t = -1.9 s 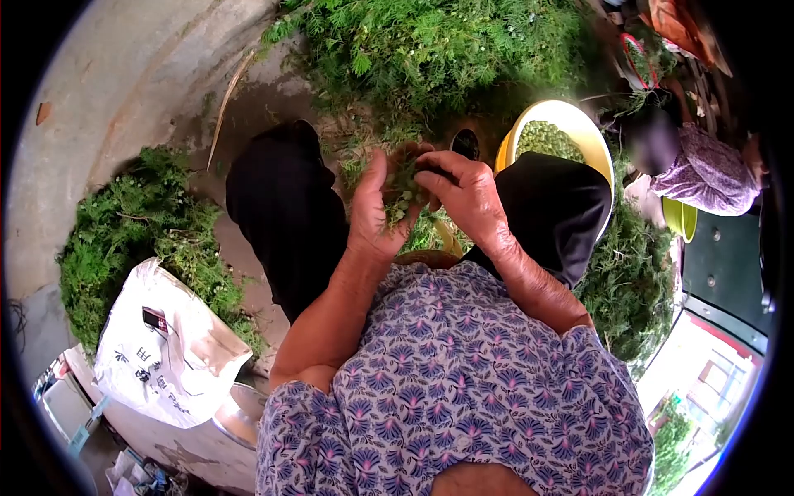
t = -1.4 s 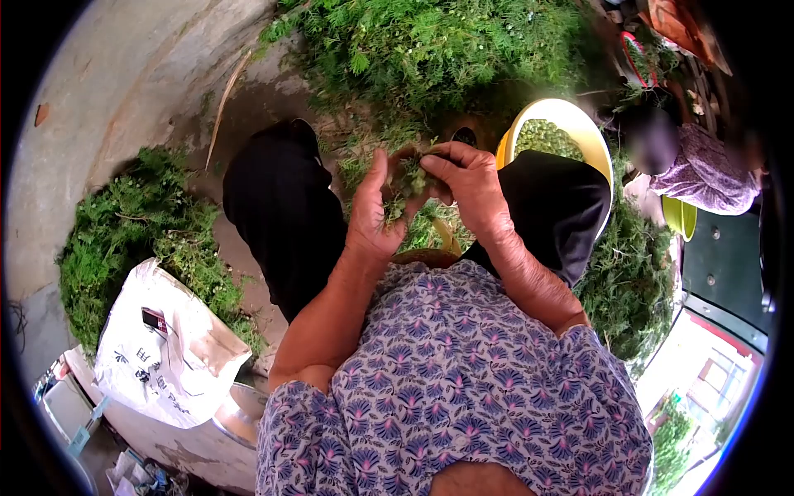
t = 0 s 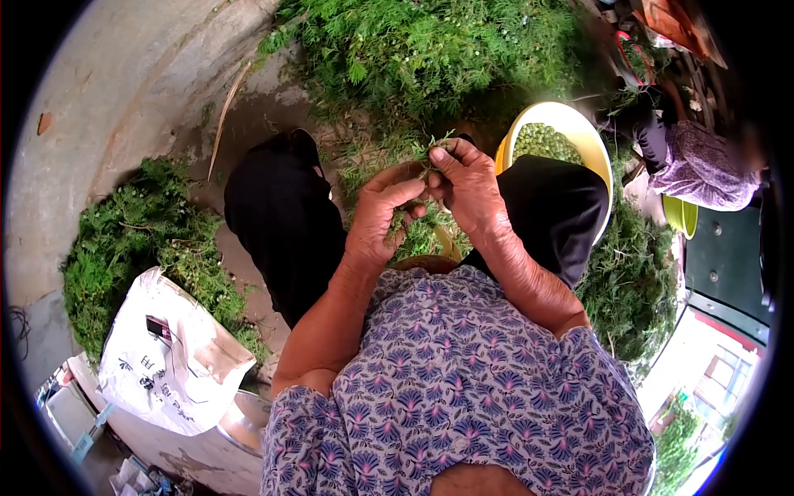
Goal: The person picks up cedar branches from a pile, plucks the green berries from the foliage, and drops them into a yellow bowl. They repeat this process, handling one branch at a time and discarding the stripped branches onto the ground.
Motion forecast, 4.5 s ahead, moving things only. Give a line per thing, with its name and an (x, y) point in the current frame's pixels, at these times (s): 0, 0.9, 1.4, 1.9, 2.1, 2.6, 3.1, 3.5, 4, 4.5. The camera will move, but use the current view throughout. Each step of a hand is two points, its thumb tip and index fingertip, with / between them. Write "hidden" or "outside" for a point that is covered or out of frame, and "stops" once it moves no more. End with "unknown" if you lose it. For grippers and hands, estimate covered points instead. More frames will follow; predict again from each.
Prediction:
handful of green cedar berries with foliage bits: (402, 213) (402, 210) (383, 207) (379, 181) (381, 177) (385, 184) (391, 182) (390, 180) (397, 190) (395, 183)
small green cedar sprig: (434, 151) (431, 154) (439, 179) hidden hidden hidden hidden hidden hidden hidden
small green cedar sprig: hidden hidden hidden hidden hidden hidden (411, 162) (431, 158) (427, 158) (439, 171)
left hand: (417, 176)/(420, 170) (410, 173)/(422, 177) (384, 167)/(395, 162) (353, 150)/(380, 146) (357, 148)/(383, 144) (370, 147)/(395, 148) (369, 157)/(399, 154) (373, 155)/(397, 153) (399, 167)/(409, 154) (383, 161)/(390, 158)
right hand: (435, 150)/(433, 153) (436, 152)/(438, 155) (450, 180)/(443, 177) (434, 211)/(432, 202) (404, 218)/(409, 205) (392, 206)/(386, 180) (408, 176)/(403, 172) (434, 157)/(427, 156) (431, 157)/(424, 154) (450, 165)/(444, 161)

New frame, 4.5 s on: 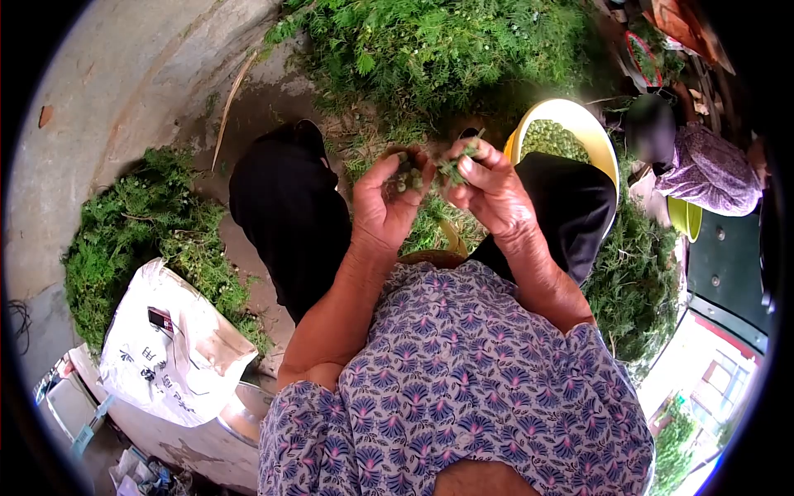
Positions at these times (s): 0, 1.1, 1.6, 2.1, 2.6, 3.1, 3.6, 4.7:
left hand: (393, 154)/(401, 151) (373, 144)/(401, 138) (377, 145)/(401, 140) (374, 146)/(398, 141) (377, 147)/(407, 141) (382, 148)/(412, 142) (386, 148)/(417, 141) (399, 152)/(422, 145)
right hand: (462, 160)/(456, 156) (431, 194)/(436, 179) (455, 173)/(445, 171) (466, 174)/(456, 174) (428, 189)/(430, 170) (456, 176)/(450, 162) (439, 177)/(430, 161) (436, 165)/(437, 152)

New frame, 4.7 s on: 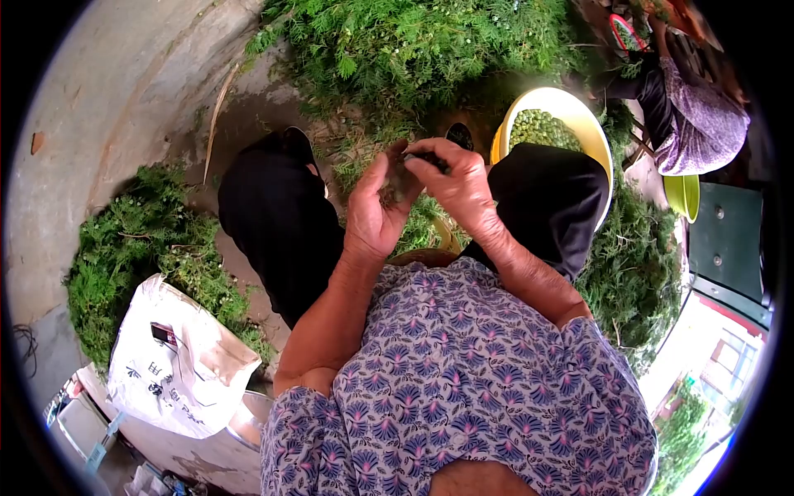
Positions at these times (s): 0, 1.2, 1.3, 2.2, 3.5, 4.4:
left hand: (377, 154)/(400, 145) (370, 153)/(400, 143) (373, 155)/(400, 146) (398, 167)/(404, 167) (363, 150)/(406, 145) (359, 149)/(406, 142)
right hand: (415, 164)/(415, 151) (440, 151)/(426, 143) (437, 159)/(423, 141) (435, 168)/(425, 144) (421, 160)/(417, 155) (416, 178)/(407, 162)

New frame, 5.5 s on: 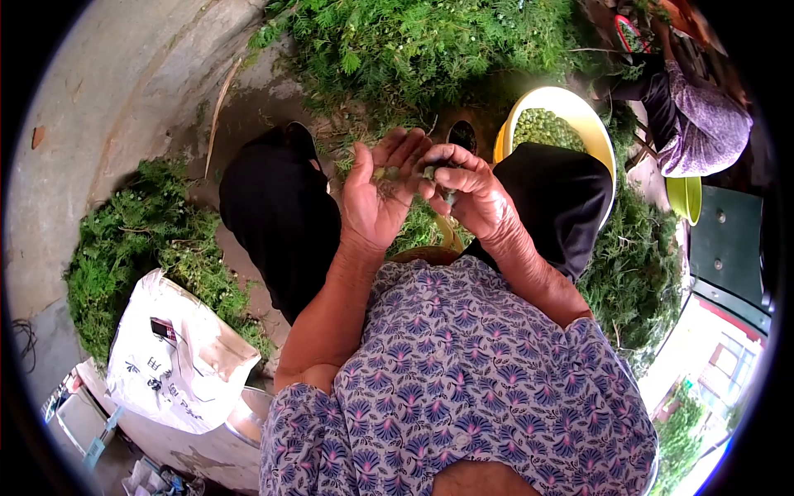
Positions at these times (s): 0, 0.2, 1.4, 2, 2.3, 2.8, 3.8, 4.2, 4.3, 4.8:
handful of green cedar berries with foliage bits: (437, 177) (436, 168) hidden hidden (439, 157) (517, 141) hidden hidden hidden hidden
left hand: (352, 143)/(403, 132) (356, 143)/(405, 133) (360, 143)/(410, 134) (366, 144)/(417, 137) (372, 147)/(424, 144) (401, 155)/(428, 159) (321, 55)/(321, 50) (246, 44)/(259, 44) (235, 71)/(249, 69) (201, 117)/(215, 103)
right hand: (437, 170)/(428, 157) (418, 174)/(415, 163) (395, 196)/(389, 167) (403, 185)/(399, 158) (420, 162)/(410, 154) (530, 131)/(513, 118) (629, 130)/(632, 127) (429, 157)/(428, 150) (405, 179)/(405, 171) (356, 160)/(349, 139)

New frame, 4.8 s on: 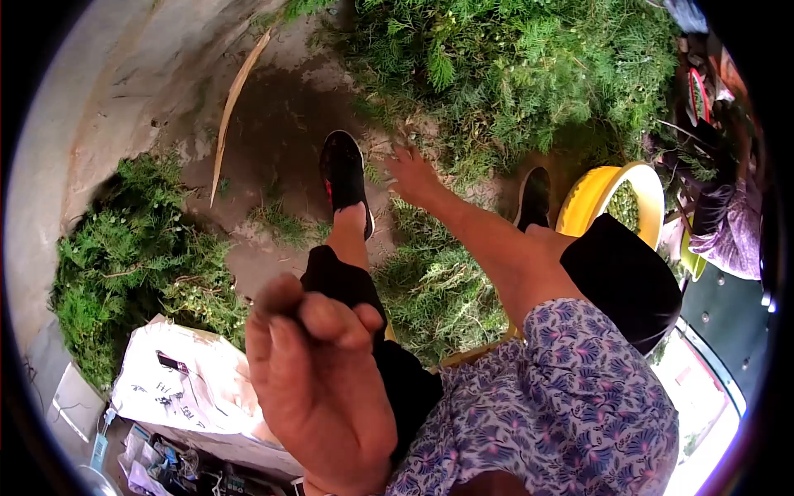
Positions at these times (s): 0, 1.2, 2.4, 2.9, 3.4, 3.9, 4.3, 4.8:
left hand: (267, 332)/(272, 271) (254, 367)/(255, 316) (246, 367)/(239, 301) (217, 384)/(203, 329) (257, 352)/(242, 279) (258, 356)/(245, 275) (267, 348)/(248, 267) (251, 306)/(250, 231)
right hand: (397, 190)/(390, 162) (421, 223)/(415, 216) (422, 131)/(420, 121) (394, 145)/(388, 136) (420, 144)/(417, 139) (423, 135)/(425, 126) (413, 157)/(419, 140) (538, 134)/(541, 124)

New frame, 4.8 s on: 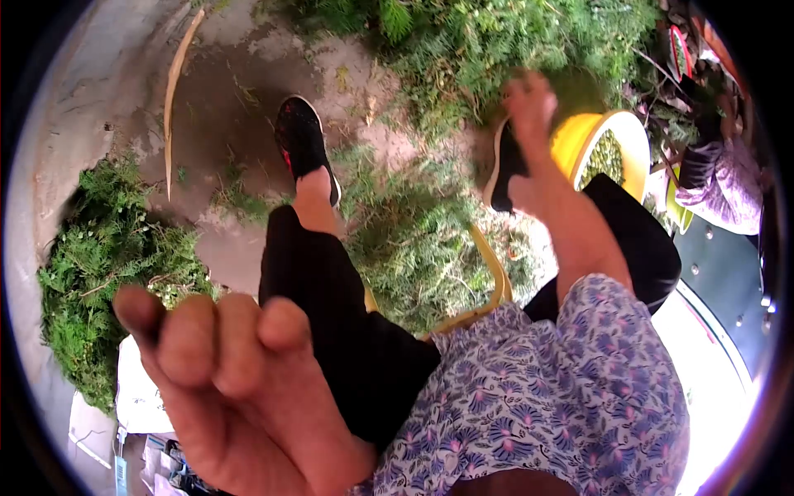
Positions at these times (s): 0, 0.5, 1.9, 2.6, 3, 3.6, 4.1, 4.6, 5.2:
few loose green cedar berries: hidden hidden hidden (416, 111) (414, 124) (409, 150) (407, 158) stops
left hand: (152, 366)/(128, 270) (157, 355)/(127, 242) (175, 370)/(141, 288) (165, 371)/(123, 260) (173, 378)/(129, 287) (146, 376)/(131, 274) (154, 376)/(135, 274) (169, 369)/(144, 260) (161, 358)/(111, 274)
right hand: (516, 82)/(519, 72) (514, 113)/(516, 102) (418, 152)/(438, 122) (413, 113)/(416, 103) (424, 126)/(423, 125) (417, 147)/(408, 141) (407, 157)/(401, 159) (416, 145)/(412, 138) (407, 162)/(407, 150)

